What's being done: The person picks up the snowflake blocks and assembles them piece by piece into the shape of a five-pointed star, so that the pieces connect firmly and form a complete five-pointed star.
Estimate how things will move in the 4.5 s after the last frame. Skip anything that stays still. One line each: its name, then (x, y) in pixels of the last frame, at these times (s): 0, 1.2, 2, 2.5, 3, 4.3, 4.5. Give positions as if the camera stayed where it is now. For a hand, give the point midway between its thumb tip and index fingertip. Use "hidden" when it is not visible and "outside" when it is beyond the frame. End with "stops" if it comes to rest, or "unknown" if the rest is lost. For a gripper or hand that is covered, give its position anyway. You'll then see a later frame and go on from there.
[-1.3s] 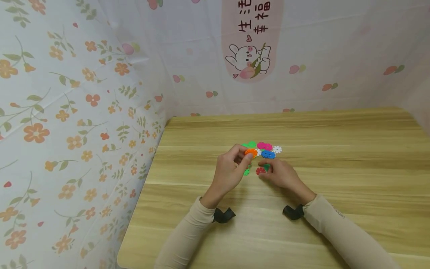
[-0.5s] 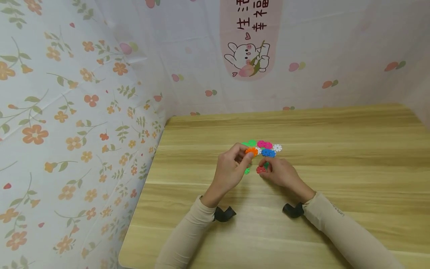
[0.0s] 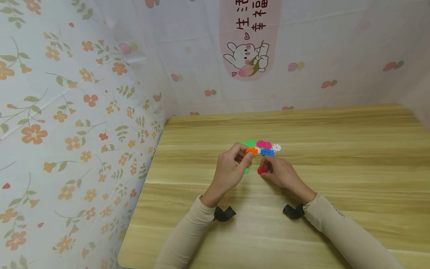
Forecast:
orange snowflake block: (252, 151) (257, 153) (259, 155) (259, 158) (259, 161) (255, 155) (255, 155)
red snowflake block: (262, 170) (271, 153) (269, 153) (267, 157) (266, 161) (263, 152) (262, 152)
left hand: (255, 154) (260, 156) (261, 159) (261, 162) (261, 166) (258, 159) (257, 158)
right hand: (265, 172) (275, 150) (272, 151) (271, 155) (268, 157) (271, 159) (270, 161)

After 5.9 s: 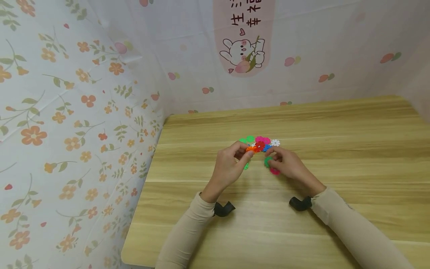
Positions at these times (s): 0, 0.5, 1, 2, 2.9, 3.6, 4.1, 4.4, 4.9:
orange snowflake block: (251, 149) (251, 148) (251, 148) (251, 148) (254, 149) (263, 155) (256, 165) (255, 169) (254, 169)
red snowflake block: (259, 146) (259, 145) (260, 145) (258, 146) (261, 146) (270, 152) (261, 161) (260, 166) (258, 163)
teal snowflake block: (268, 161) (266, 152) (269, 148) (264, 151) (265, 151) (274, 157) (264, 167) stops
left hand: (255, 152) (255, 151) (256, 151) (255, 152) (258, 155) (267, 161) (257, 166) (257, 169) (256, 166)
right hand: (269, 159) (268, 151) (270, 148) (267, 151) (267, 150) (277, 152) (283, 135) (274, 140) (266, 145)

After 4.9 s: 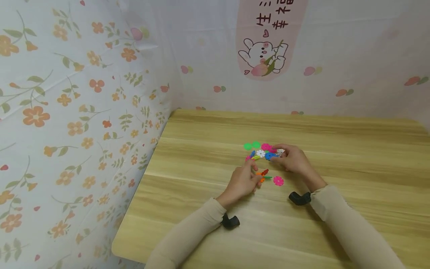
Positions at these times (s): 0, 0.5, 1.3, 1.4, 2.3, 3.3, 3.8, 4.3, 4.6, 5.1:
blue snowflake block: (269, 156) (269, 157) (272, 158) (272, 158) (263, 163) (253, 159) (251, 157) (251, 157) (252, 159) (260, 163)
bright pink snowflake block: (278, 181) (278, 181) (278, 181) (278, 181) (278, 181) (278, 181) (278, 181) (278, 182) (280, 181) (280, 168)
left hand: (262, 175) (254, 169) (259, 168) (261, 167) (264, 162) (254, 159) (252, 157) (252, 158) (253, 159) (261, 164)
right hand: (274, 154) (272, 157) (276, 160) (276, 161) (266, 165) (283, 169) (280, 180) (281, 184) (281, 182) (282, 168)

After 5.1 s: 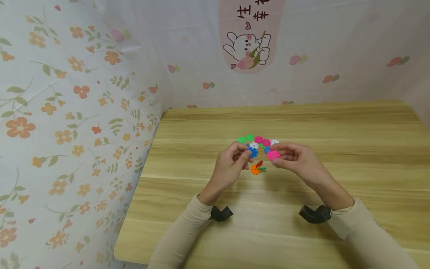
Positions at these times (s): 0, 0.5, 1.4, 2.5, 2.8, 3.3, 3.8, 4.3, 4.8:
blue snowflake block: (253, 152) (255, 155) (245, 153) (229, 153) (229, 153) (231, 153) (233, 153) (234, 153) (248, 153)
bright pink snowflake block: (273, 155) (267, 155) (254, 154) (237, 152) (238, 152) (239, 153) (242, 155) (244, 155) (258, 154)
light green snowflake block: (242, 140) (242, 140) (242, 140) (242, 140) (242, 140) (242, 140) (243, 140) (248, 140) (264, 144)
left hand: (254, 153) (257, 158) (248, 157) (232, 155) (233, 155) (233, 156) (236, 157) (238, 157) (251, 156)
right hand: (275, 155) (270, 154) (260, 146) (245, 140) (244, 141) (244, 142) (245, 142) (250, 140) (268, 144)

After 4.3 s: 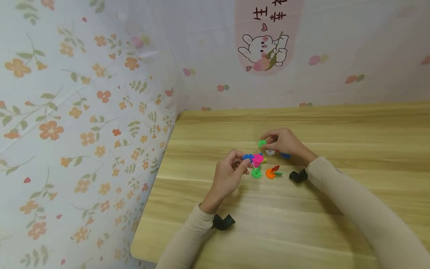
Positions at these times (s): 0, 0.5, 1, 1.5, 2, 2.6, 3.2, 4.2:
blue snowflake block: (248, 158) (263, 158) (273, 160) (274, 163) (270, 170) (279, 165) (277, 163) (275, 163)
bright pink snowflake block: (258, 160) (272, 160) (281, 164) (283, 168) (279, 175) (289, 165) (284, 166) (283, 166)
light green snowflake block: (263, 144) (280, 149) (287, 158) (286, 162) (279, 168) (285, 160) (281, 160) (281, 160)
left hand: (252, 161) (265, 161) (275, 163) (278, 168) (272, 174) (281, 166) (276, 153) (259, 155)
right hand: (264, 144) (283, 149) (291, 158) (290, 161) (284, 169) (302, 147) (304, 145) (282, 147)

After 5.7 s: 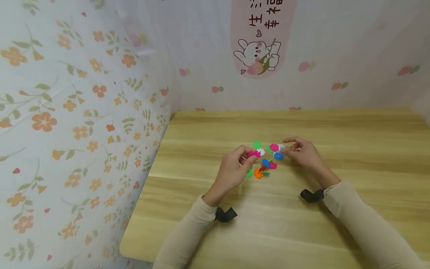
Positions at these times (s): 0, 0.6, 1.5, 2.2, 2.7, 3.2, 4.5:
magenta snowflake block: (254, 155) (258, 154) (261, 154) (265, 161) (262, 160) (248, 153) (250, 153)
blue snowflake block: (278, 156) (279, 156) (279, 155) (274, 161) (270, 161) (258, 151) (260, 151)
left hand: (259, 158) (261, 157) (264, 158) (268, 164) (265, 162) (254, 155) (255, 156)
right hand: (284, 146) (281, 158) (281, 156) (277, 163) (274, 165) (277, 146) (281, 157)

